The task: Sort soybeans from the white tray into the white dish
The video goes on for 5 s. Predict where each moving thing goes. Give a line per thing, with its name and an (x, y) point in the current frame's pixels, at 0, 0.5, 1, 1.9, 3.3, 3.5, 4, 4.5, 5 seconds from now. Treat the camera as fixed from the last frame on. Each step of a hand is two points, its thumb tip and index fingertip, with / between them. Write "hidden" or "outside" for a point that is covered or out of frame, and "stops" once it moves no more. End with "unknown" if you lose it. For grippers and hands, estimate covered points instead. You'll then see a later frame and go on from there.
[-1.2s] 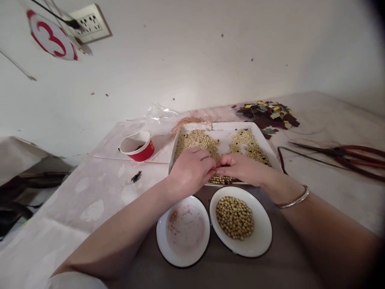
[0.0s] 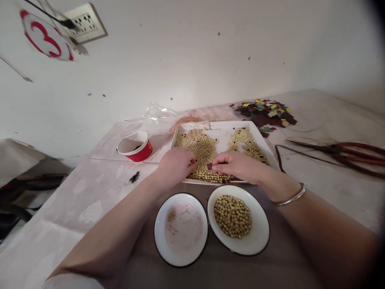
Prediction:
left hand: (195, 164)/(194, 166) (197, 167)/(197, 169) (209, 168)/(207, 168) (209, 168)/(208, 170) (198, 168)/(197, 169) (207, 169)/(207, 169) (209, 169)/(207, 170) (207, 166)/(205, 168) (208, 168)/(208, 171)

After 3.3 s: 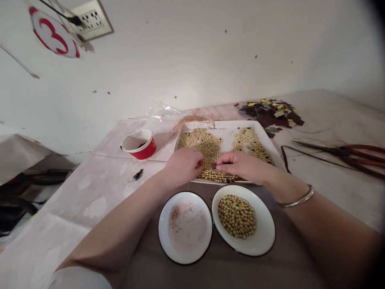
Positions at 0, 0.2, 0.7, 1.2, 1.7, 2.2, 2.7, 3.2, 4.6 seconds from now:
left hand: (202, 166)/(201, 168) (212, 167)/(212, 168) (213, 168)/(212, 169) (211, 165)/(210, 167) (213, 167)/(213, 170) (221, 175)/(220, 177) (197, 165)/(196, 165) (199, 165)/(199, 167) (212, 165)/(212, 165)

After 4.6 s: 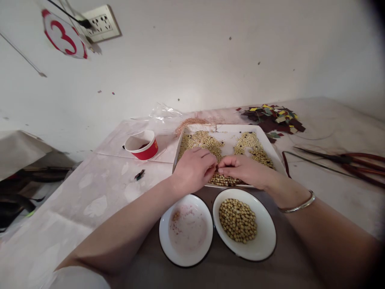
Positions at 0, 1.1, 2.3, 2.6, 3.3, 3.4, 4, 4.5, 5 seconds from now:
left hand: (214, 168)/(214, 168) (212, 168)/(213, 168) (198, 168)/(199, 168) (197, 168)/(199, 169) (199, 168)/(200, 169) (199, 169)/(199, 169) (217, 169)/(216, 170) (216, 168)/(215, 168) (224, 177)/(223, 179)

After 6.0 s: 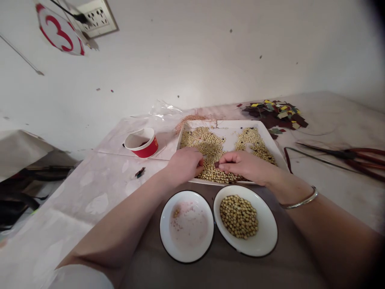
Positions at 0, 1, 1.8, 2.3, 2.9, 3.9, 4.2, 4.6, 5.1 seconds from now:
left hand: (202, 167)/(200, 167) (215, 168)/(215, 168) (218, 168)/(219, 170) (203, 163)/(202, 164) (205, 166)/(205, 168) (214, 164)/(214, 165) (214, 164)/(214, 165) (231, 184)/(231, 188) (200, 162)/(200, 164)

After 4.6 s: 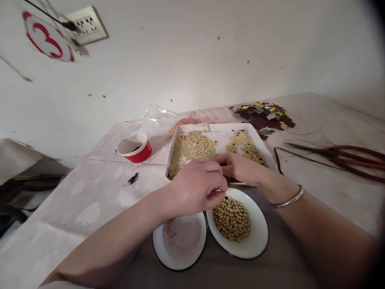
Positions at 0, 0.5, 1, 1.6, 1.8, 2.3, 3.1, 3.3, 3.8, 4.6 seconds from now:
left hand: (222, 188)/(222, 191) (193, 166)/(194, 168) (192, 167)/(192, 169) (208, 168)/(207, 169) (209, 168)/(206, 169) (206, 165)/(205, 166) (195, 156)/(196, 157) (197, 164)/(196, 163) (198, 169)/(198, 171) (204, 173)/(203, 172)
right hand: (213, 174)/(210, 176) (211, 171)/(213, 175) (211, 171)/(213, 175) (212, 171)/(212, 175) (212, 172)/(211, 175) (211, 172)/(213, 176) (213, 159)/(212, 161) (217, 160)/(217, 164) (217, 164)/(216, 168) (211, 167)/(209, 171)

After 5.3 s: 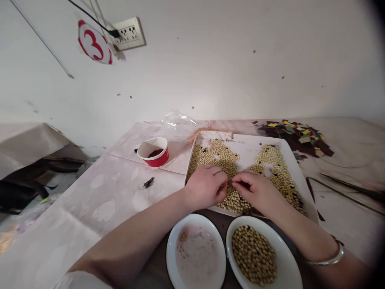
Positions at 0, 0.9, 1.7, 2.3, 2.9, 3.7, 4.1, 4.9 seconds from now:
left hand: (225, 187)/(224, 185) (233, 187)/(226, 187) (232, 188)/(227, 189) (232, 184)/(229, 186) (221, 187)/(218, 186) (217, 191)/(216, 193) (217, 191)/(217, 192) (213, 183)/(209, 185)

